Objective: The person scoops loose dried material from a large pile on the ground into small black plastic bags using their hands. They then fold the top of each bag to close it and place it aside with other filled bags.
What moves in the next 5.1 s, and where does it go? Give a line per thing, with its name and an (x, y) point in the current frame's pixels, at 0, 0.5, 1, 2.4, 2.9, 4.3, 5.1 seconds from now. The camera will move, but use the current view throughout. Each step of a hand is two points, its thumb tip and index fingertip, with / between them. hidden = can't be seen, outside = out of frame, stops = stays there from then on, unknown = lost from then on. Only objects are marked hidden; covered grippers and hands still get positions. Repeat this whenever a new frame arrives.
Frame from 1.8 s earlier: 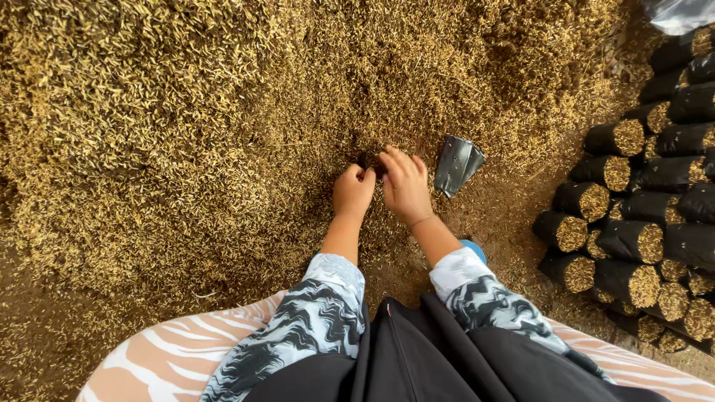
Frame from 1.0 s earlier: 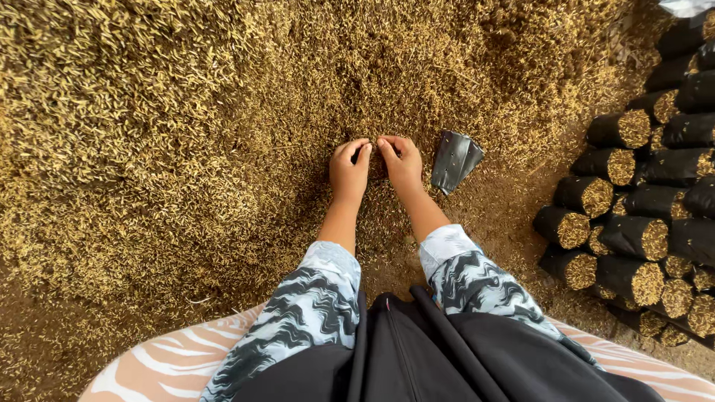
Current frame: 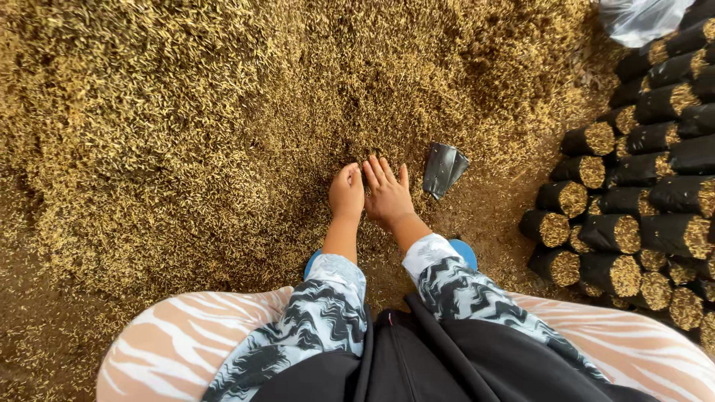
small black plastic bag filled with husk mix: (370, 179) (368, 173) (369, 167) (553, 248) (546, 253) stops
small black plastic bag: (440, 169) (440, 169) (440, 169) (440, 169) (440, 169) (456, 171) (357, 146)
left hand: (357, 169)/(355, 164) (361, 168)/(352, 177) (357, 168)/(352, 175) (509, 193)/(501, 192) (503, 197)/(495, 196) (418, 192)/(415, 193) (355, 163)/(341, 165)
right hand: (366, 193)/(368, 162) (363, 187)/(377, 154) (365, 190)/(367, 155) (532, 254)/(564, 238) (519, 257)/(563, 246) (475, 179)/(477, 180) (357, 165)/(364, 168)

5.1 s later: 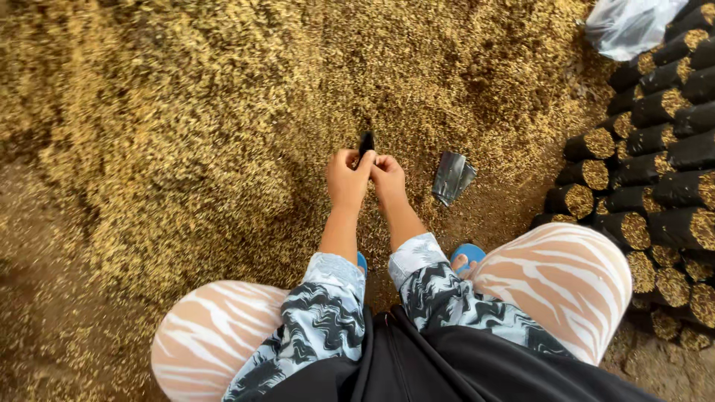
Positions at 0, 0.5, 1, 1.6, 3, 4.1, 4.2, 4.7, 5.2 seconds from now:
small black plastic bag: (366, 147) (358, 184) (374, 189) (376, 170) (385, 163) (374, 149) (375, 144) (391, 153) (401, 147)
left hand: (366, 155)/(354, 159) (349, 174)/(343, 176) (365, 168)/(365, 172) (368, 166)/(365, 168) (366, 152)/(355, 144) (347, 151)/(346, 151) (348, 152)/(347, 151) (372, 155)/(374, 146) (362, 147)/(365, 142)
right hand: (368, 161)/(374, 164) (367, 173)/(370, 171) (374, 176)/(376, 172) (380, 171)/(389, 152) (404, 162)/(400, 150) (398, 158)/(403, 150) (408, 141)/(411, 142) (402, 132)/(394, 142) (387, 153)/(389, 167)

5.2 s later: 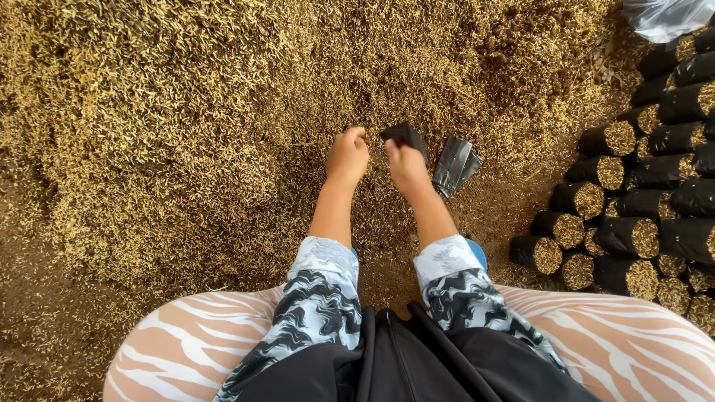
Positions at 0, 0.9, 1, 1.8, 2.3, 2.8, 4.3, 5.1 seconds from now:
small black plastic bag: (406, 141) (378, 160) (381, 161) (352, 131) (358, 129) (362, 153) (362, 162) (359, 162)
left hand: (361, 138)/(364, 131) (361, 146)/(362, 138) (364, 149)/(364, 142) (335, 120)/(330, 112) (338, 118)/(336, 106) (347, 148)/(345, 134) (341, 149)/(340, 146) (350, 165)/(336, 150)
right hand: (389, 145)/(391, 159) (395, 143)/(377, 148) (412, 137)/(377, 143) (389, 127)/(382, 126) (348, 181)/(340, 171) (374, 172)/(375, 154) (380, 139)/(373, 122) (389, 141)/(387, 140)

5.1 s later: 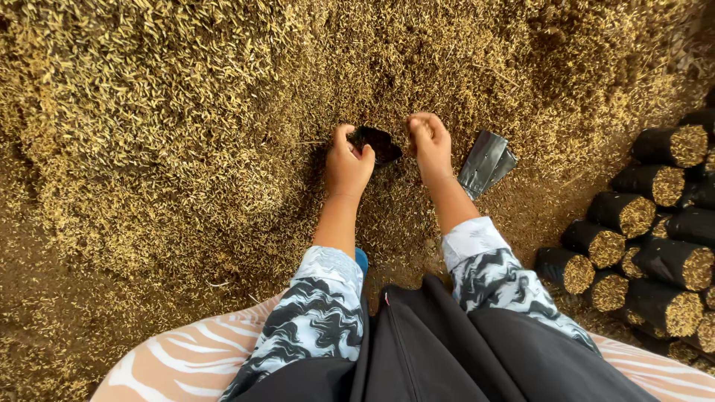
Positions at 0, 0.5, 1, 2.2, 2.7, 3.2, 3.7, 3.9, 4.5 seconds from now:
small black plastic bag: (377, 146) (373, 147) (382, 147) (383, 147) (382, 157) stops
left hand: (367, 148)/(352, 131) (366, 157)/(355, 133) (369, 157)/(361, 133) (370, 156)/(361, 146) (371, 153)/(367, 152) stops
right hand: (413, 124)/(411, 122) (388, 128)/(385, 119) (398, 115)/(406, 110) (398, 110)/(394, 117) (386, 152)/(395, 141) (390, 93)/(393, 76) (391, 122)/(397, 111) (400, 88)/(407, 81) (528, 71)/(538, 58)

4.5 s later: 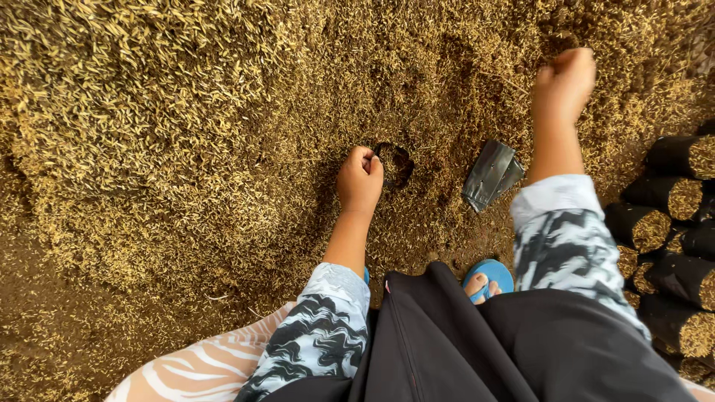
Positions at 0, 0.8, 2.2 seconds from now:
small black plastic bag: (392, 166) (396, 164) (408, 157)
right hand: (547, 74)/(558, 62) (411, 141)/(415, 130) (406, 193)/(394, 162)

